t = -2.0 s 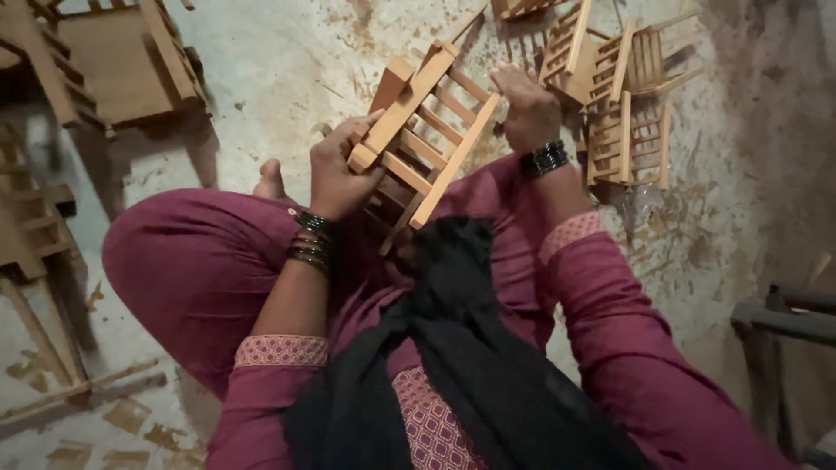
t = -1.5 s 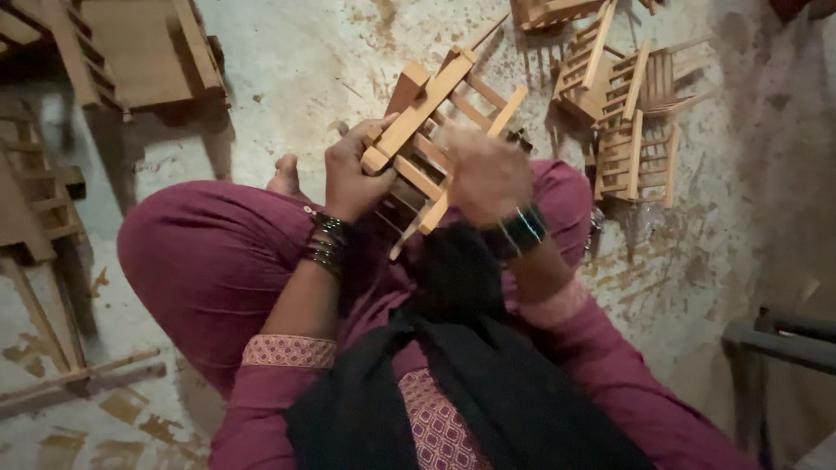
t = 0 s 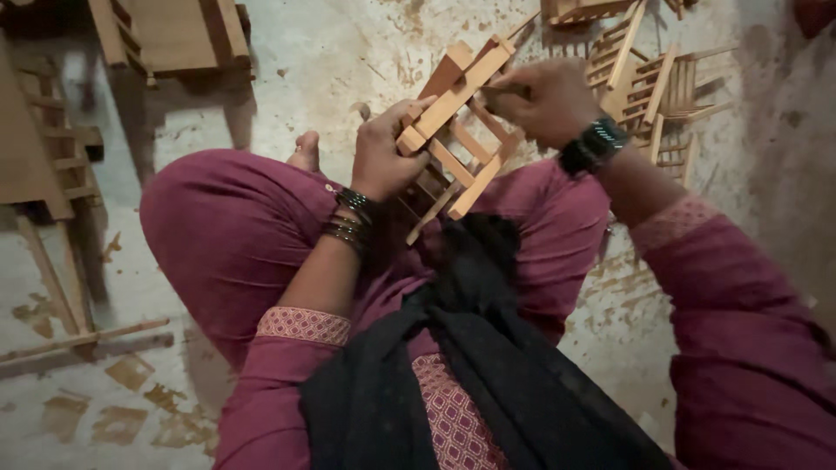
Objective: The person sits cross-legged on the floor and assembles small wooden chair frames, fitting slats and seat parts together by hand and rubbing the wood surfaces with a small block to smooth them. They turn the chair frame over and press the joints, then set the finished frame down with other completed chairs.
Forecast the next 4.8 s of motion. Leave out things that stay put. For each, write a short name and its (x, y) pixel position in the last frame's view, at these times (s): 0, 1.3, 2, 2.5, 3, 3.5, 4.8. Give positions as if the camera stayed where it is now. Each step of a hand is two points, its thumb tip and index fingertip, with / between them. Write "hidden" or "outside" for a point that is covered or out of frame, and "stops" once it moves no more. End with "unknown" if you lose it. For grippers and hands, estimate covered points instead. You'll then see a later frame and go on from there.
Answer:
small slatted wooden frame: (455, 131) (450, 128) (461, 132) (474, 129) (477, 127) (471, 123) (482, 113)
small piece of sandpaper: (494, 95) (499, 76) (518, 89) (529, 84) (529, 86) (528, 80) (453, 139)
left hand: (423, 146)/(429, 97) (418, 140)/(422, 96) (424, 145)/(430, 101) (440, 136)/(442, 95) (446, 130)/(451, 87) (437, 130)/(439, 89) (448, 135)/(442, 90)
right hand: (500, 87)/(494, 86) (515, 86)/(506, 76) (521, 84)/(522, 82) (528, 81)/(532, 72) (532, 88)/(534, 78) (529, 84)/(533, 76) (459, 141)/(461, 132)

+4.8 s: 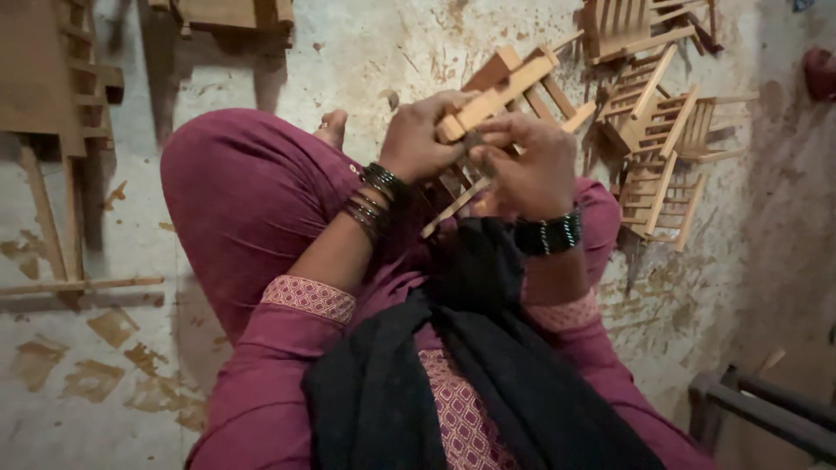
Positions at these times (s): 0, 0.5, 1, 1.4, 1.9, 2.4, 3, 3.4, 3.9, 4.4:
small slatted wooden frame: (507, 120) (500, 128) (476, 128) (463, 127) (466, 125) (464, 126) (466, 125) (470, 128) stops
small piece of sandpaper: (475, 141) (467, 164) (459, 187) (485, 149) (448, 183) (460, 175) (452, 172) (488, 130) (490, 141) (490, 157)
left hand: (469, 137)/(471, 92) (449, 136)/(459, 90) (426, 140)/(434, 96) (416, 140)/(420, 100) (411, 144)/(420, 101) (408, 144)/(418, 101) (411, 145)/(423, 102) (418, 146)/(430, 103) (423, 144)/(434, 103) (426, 144)/(438, 100)
right hand: (481, 144)/(485, 135) (531, 180)/(523, 171) (497, 197)/(488, 174) (499, 168)/(495, 148) (468, 191)/(467, 177) (483, 191)/(470, 170) (483, 181)/(468, 167) (513, 152)/(497, 135) (510, 177)/(502, 138) (516, 158)/(510, 153)

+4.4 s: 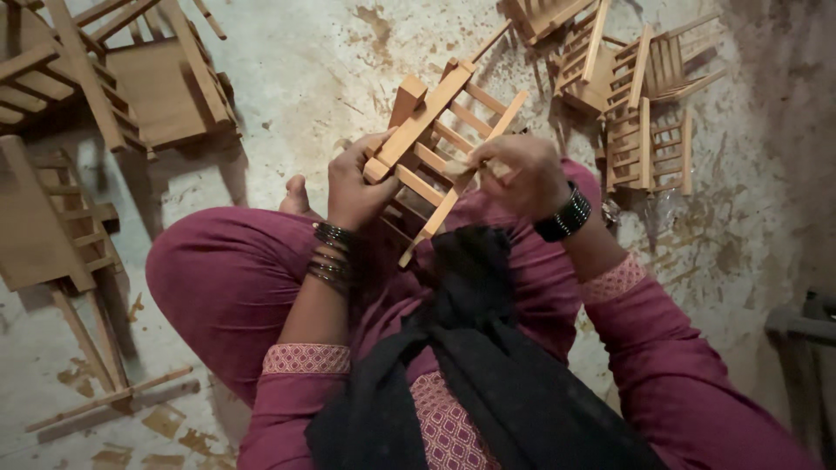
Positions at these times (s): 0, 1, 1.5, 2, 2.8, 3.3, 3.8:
small slatted wooden frame: (435, 141) (431, 143) (411, 139) (393, 129) (425, 124) (424, 130) (408, 132)
small piece of sandpaper: (457, 167) (447, 123) hidden hidden hidden hidden (490, 59)
left hand: (395, 173)/(394, 131) (394, 165)/(387, 127) (357, 157)/(351, 122) (343, 159)/(332, 126) (374, 152)/(367, 119) (377, 155)/(369, 118) (354, 160)/(351, 121)
right hand: (482, 160)/(474, 157) (434, 135)/(450, 124) (482, 118)/(477, 90) (431, 149)/(414, 121) (397, 209)/(382, 201) (441, 174)/(434, 168) (489, 68)/(491, 41)

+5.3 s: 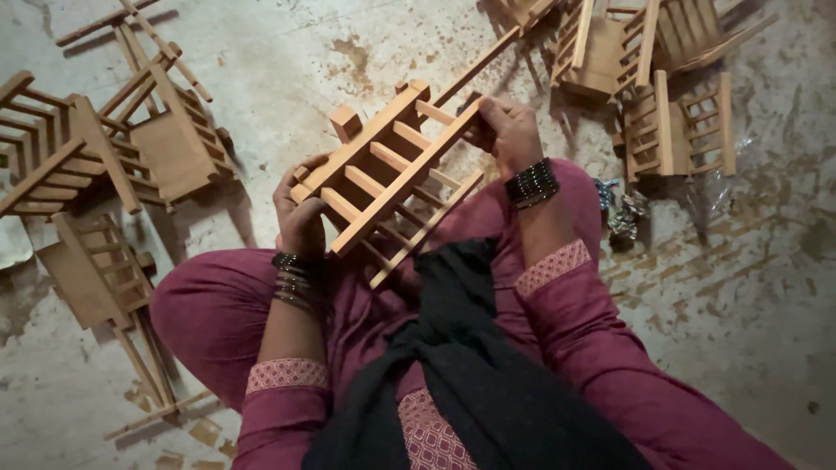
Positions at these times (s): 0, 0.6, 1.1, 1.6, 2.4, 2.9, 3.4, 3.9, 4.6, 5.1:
small piece of sandpaper: (481, 123) (473, 107) (477, 106) (479, 104) (477, 103) (476, 123) (488, 101) (490, 97) (477, 99) (486, 108)
left hand: (321, 204)/(321, 157) (332, 193)/(319, 153) (334, 192)/(320, 150) (335, 190)/(322, 149) (334, 193)/(321, 150) (336, 191)/(322, 147) (343, 188)/(327, 147) (347, 191)/(333, 149) (351, 189)/(340, 151) (352, 189)/(340, 148)
right hand: (482, 99)/(471, 106) (473, 102)/(476, 89) (477, 99)/(474, 108) (492, 92)/(480, 95) (479, 94)/(478, 87) (492, 90)/(479, 110) (501, 93)/(493, 72) (492, 87)/(489, 79) (489, 84)/(480, 91) (490, 86)/(481, 91)

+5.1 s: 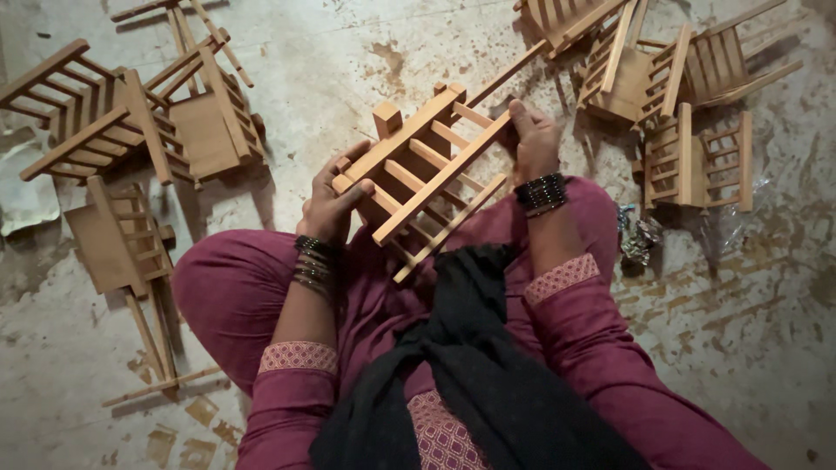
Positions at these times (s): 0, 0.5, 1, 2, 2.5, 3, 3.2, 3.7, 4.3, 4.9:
small slatted wooden frame: (422, 170) (423, 171) (423, 171) (425, 168) (439, 162) (444, 144) (444, 144) (438, 144) (427, 147) (426, 145)
small piece of sandpaper: (509, 123) (514, 112) (517, 113) (512, 111) (529, 102) (531, 91) (525, 106) (522, 92) (506, 92) (503, 98)
left hand: (373, 185)/(366, 145) (373, 185)/(366, 144) (374, 185)/(365, 144) (376, 183)/(364, 139) (390, 173)/(383, 137) (395, 135)/(395, 112) (394, 132)/(388, 108) (379, 135)/(378, 116) (368, 143)/(367, 124) (366, 139)/(365, 121)
right hand: (516, 102)/(507, 105) (520, 103)/(518, 96) (521, 103)/(521, 97) (522, 103)/(516, 102) (532, 96)/(533, 89) (525, 66)/(528, 54) (525, 73)/(524, 72) (519, 76)/(519, 68) (512, 81)/(509, 79) (507, 86)/(503, 83)

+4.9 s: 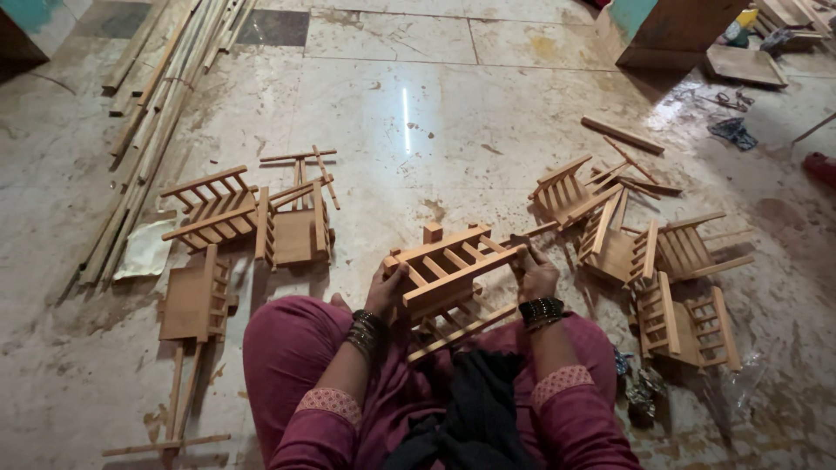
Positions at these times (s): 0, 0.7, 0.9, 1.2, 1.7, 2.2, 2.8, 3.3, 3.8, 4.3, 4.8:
small slatted wooden frame: (452, 275) (454, 279) (452, 279) (453, 279) (453, 280) (455, 276) (462, 285) (463, 283) (476, 272) (485, 280) (475, 283)
small piece of sandpaper: (519, 249) (527, 249) (521, 256) (523, 254) (522, 256) (518, 264) (535, 267) (539, 257) (543, 244) (569, 265) hidden
left hand: (404, 261)/(405, 250) (410, 267)/(409, 249) (409, 266)/(408, 249) (410, 267)/(409, 250) (409, 270)/(408, 252) (411, 261)/(415, 253) (419, 270)/(421, 261) (425, 264)/(426, 256) (440, 254)/(436, 249) (449, 258)/(447, 251) (441, 261)/(440, 254)
right hand: (522, 240)/(519, 239) (524, 243)/(529, 234) (523, 244)/(523, 243) (524, 245)/(521, 242) (527, 245)/(519, 244) (531, 249)/(522, 253) (545, 254)/(531, 255) (541, 247)/(530, 249) (554, 229)/(545, 232) (568, 262)/(565, 257) (496, 285)/(490, 273)

